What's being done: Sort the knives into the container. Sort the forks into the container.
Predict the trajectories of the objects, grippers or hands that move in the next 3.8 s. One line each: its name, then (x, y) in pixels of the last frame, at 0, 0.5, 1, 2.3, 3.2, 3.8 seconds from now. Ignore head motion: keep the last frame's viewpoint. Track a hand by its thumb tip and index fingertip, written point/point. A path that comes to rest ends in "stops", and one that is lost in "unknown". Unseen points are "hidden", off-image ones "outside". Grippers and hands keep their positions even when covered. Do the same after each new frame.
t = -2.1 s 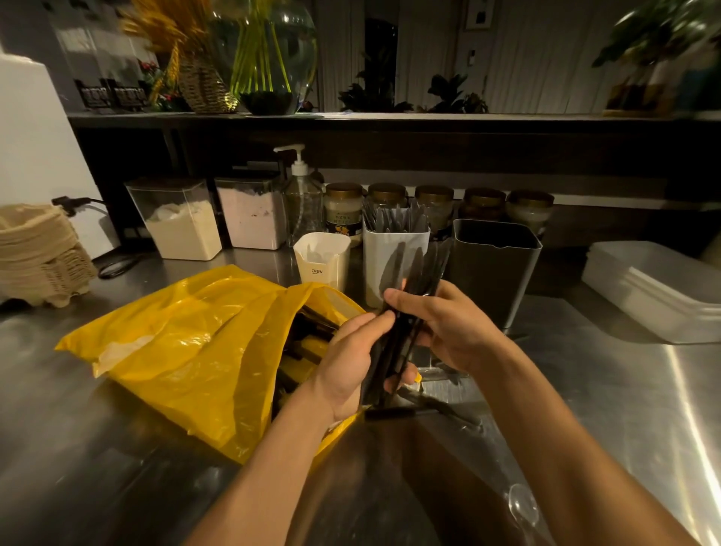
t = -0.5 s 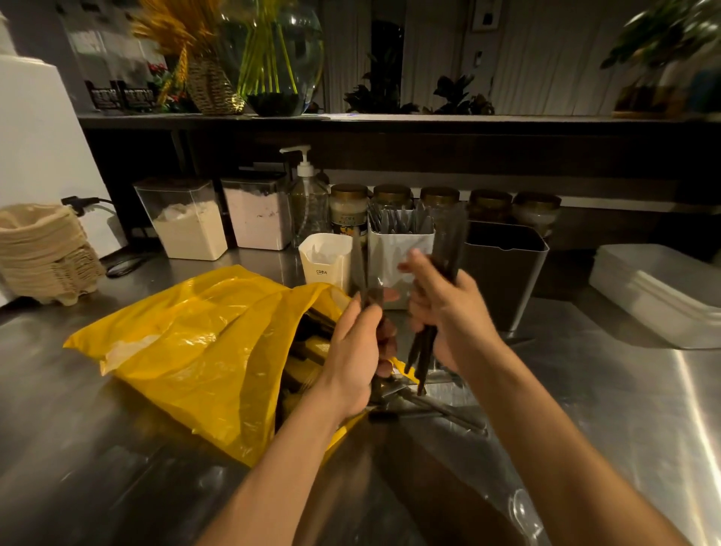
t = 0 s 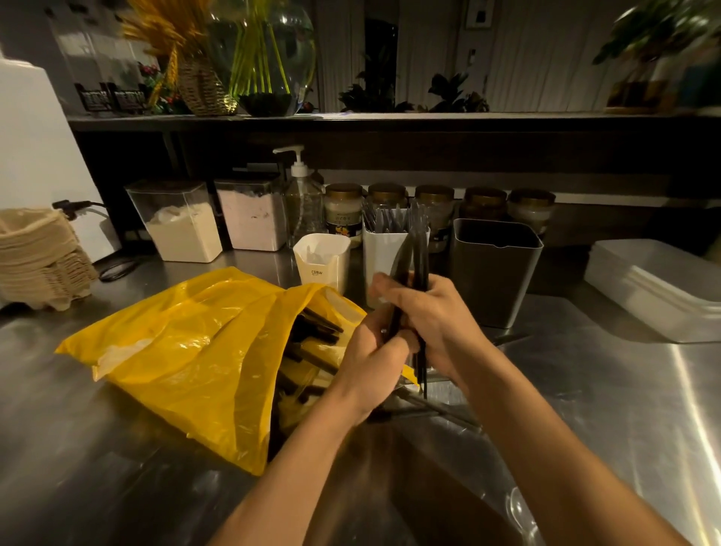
bunch of black plastic knives: (412, 298) (417, 287) (394, 280) (422, 160) hidden hidden
clear plastic spoon: (523, 520) (523, 520) (523, 520) (523, 520) (523, 520) (484, 416)
clear plastic spoon: (516, 438) (516, 438) (516, 438) (516, 438) (516, 438) (500, 394)
left hand: (413, 332)/(429, 322) (416, 320)/(424, 340) (389, 306)/(406, 315) (379, 319)/(385, 311) (460, 390)/(447, 394) (492, 414)/(481, 422)
right hand: (376, 278)/(372, 288) (385, 280)/(385, 303) (396, 287)/(390, 306) (399, 160)/(408, 164) (476, 404)/(496, 397) (497, 400)/(494, 389)

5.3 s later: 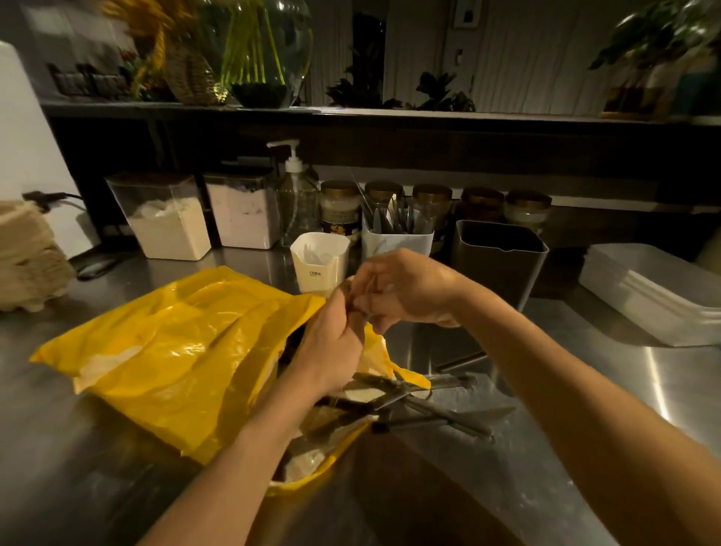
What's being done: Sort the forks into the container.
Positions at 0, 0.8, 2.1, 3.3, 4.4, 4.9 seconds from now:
clear plastic spoon: (356, 290) (323, 233) hidden hidden hidden hidden
handful of black plastic knives: (439, 408) (439, 408) (470, 406) (490, 364) (421, 318) (422, 336)
left hand: (364, 304)/(379, 288) (362, 330)/(349, 344) (436, 386)/(440, 379) (406, 316)/(425, 313) (405, 337)/(406, 369) (407, 350)/(398, 377)
right hand: (364, 305)/(361, 300) (332, 226)/(331, 225) (499, 349)/(491, 351) (495, 301)/(480, 314) (480, 316)/(468, 336) (432, 353)/(453, 342)

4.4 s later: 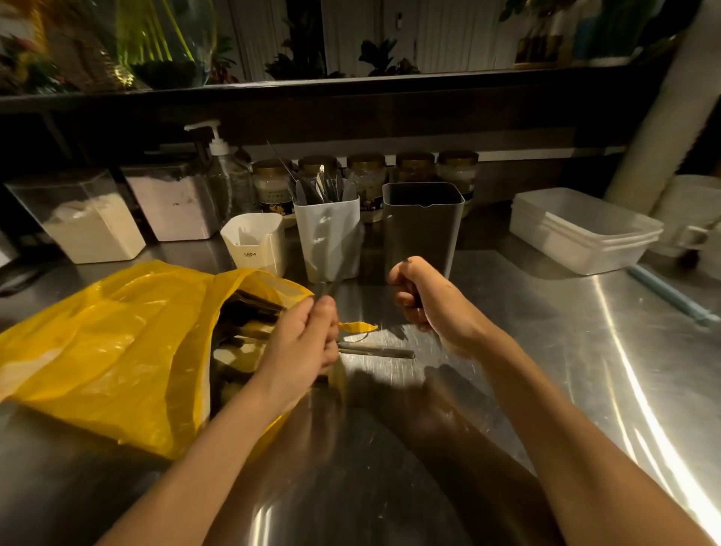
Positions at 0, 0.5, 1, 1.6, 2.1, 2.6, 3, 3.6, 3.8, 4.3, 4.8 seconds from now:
yellow plastic bag: (133, 347) (133, 347) (133, 347) (133, 347) (133, 347) (133, 347) (133, 347) (119, 345) (113, 346) (112, 350) (118, 355)
handful of black plastic knives: (336, 276) (342, 294) (283, 265) (355, 287) (364, 199) (331, 173) hidden hidden hidden hidden hidden
bundle of black plastic knives and forks: hidden hidden hidden hidden hidden hidden hidden (246, 403) (246, 403) (254, 392) (301, 366)
left hand: (330, 299)/(334, 328) (336, 311)/(331, 337) (289, 286)/(295, 307) (355, 317)/(352, 332) (343, 299)/(326, 290) (325, 323)/(317, 293) (316, 297)/(305, 310) (209, 335)/(185, 279) (202, 319)/(180, 261) (210, 315)/(201, 268) (211, 305)/(199, 268)
right hand: (399, 268)/(391, 289) (360, 311)/(379, 297) (385, 327)/(388, 325) (361, 301)/(358, 294) (341, 198)/(345, 212) (309, 171)/(350, 175) (334, 193)/(342, 194) (185, 378)/(194, 330) (185, 358)/(210, 322) (207, 350)/(232, 312) (260, 339)/(259, 317)

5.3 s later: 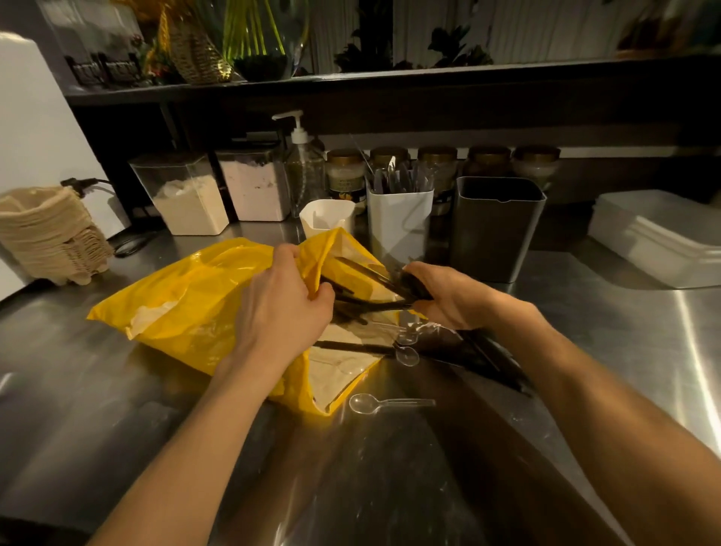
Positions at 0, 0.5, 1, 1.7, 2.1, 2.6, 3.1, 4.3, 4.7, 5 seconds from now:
bundle of black plastic knives and forks: (451, 326) (480, 282) (460, 257) (446, 253) (463, 267) (452, 262) (451, 261) (425, 272) (406, 274) (392, 271)
clear plastic spoons: hidden hidden hidden (425, 196) (439, 217) (435, 223) (430, 229) (469, 205) (433, 219) (456, 184)
left hand: (329, 273)/(300, 243) (391, 289)/(391, 299) (404, 206)/(408, 242) (472, 316)/(448, 246) (489, 327)/(460, 268) (469, 300)/(459, 259) (467, 299)/(441, 254) (448, 280)/(447, 296) (435, 270)/(433, 273) (420, 263)/(413, 274)
right hand: (414, 305)/(401, 280) (457, 276)/(445, 246) (438, 257)/(431, 223) (436, 234)/(441, 203) (447, 246)/(452, 220) (436, 260)/(427, 232) (435, 262)/(424, 232) (469, 205)/(446, 202) (411, 237)/(415, 224) (460, 175)/(454, 179)

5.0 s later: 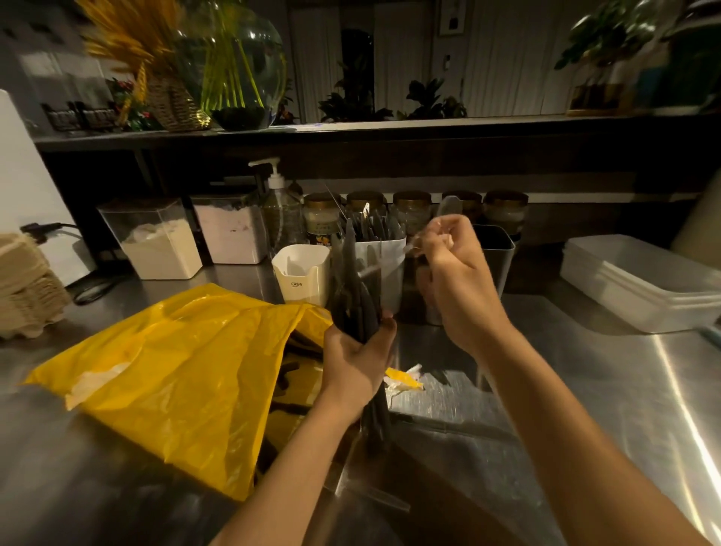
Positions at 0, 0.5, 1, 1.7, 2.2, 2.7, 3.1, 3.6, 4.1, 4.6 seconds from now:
bundle of black plastic knives and forks: (360, 326) (305, 319) (283, 316) (275, 320) (295, 329) (327, 332) (327, 337) (326, 338) (315, 337) (311, 333)
clear plastic spoons: (422, 239) (354, 250) (284, 213) (288, 219) hidden hidden hidden hidden hidden hidden
pair of black plastic knives: hidden hidden hidden hidden hidden (358, 288) (369, 300) (363, 300) (412, 226) (381, 197)
left hand: (392, 315)/(385, 326) (328, 299)/(328, 323) (304, 299)/(304, 312) (293, 304)/(290, 311) (327, 309)/(327, 317) (356, 319)/(367, 318) (348, 316)/(359, 309) (345, 314)/(356, 310) (326, 310)/(342, 317) (329, 309)/(343, 320)
right hand: (425, 230)/(420, 234) (354, 236)/(346, 238) (294, 223)/(287, 233) (288, 224)/(291, 237) (282, 281)/(296, 299) (342, 302)/(341, 325) (359, 291)/(347, 306) (354, 291)/(355, 311) (410, 213)/(405, 216) (370, 208)/(374, 201)

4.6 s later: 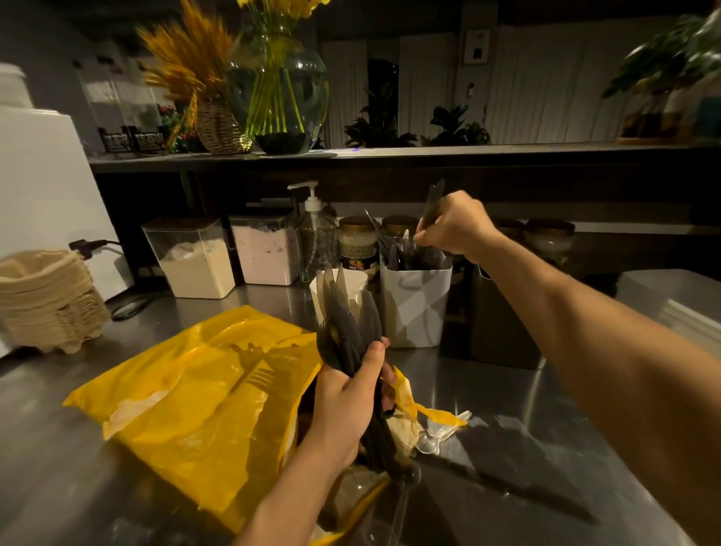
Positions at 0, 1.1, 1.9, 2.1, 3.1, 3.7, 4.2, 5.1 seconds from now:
bundle of black plastic knives and forks: (358, 369) (366, 370) (352, 369) (351, 365) (351, 374) (319, 361) (325, 362) (372, 365)
few black plastic knives: hidden (390, 346) (423, 317) (465, 200) hidden hidden hidden hidden
clear plastic spoon: hidden hidden hidden hidden (372, 329) (364, 283) (337, 282) hidden
left hand: (378, 344)/(392, 357) (387, 349)/(411, 352) (373, 345)/(387, 343) (371, 347)/(386, 348) (379, 372)/(372, 382) (339, 346)/(342, 359) (337, 350)/(354, 346) (375, 344)/(397, 344)
right hand: (415, 236)/(420, 229) (391, 323)/(396, 342) (428, 287)/(423, 290) (469, 177)/(467, 177) (370, 343)/(373, 347) (380, 257)/(379, 263) (335, 285)/(342, 278) (380, 327)/(366, 337)

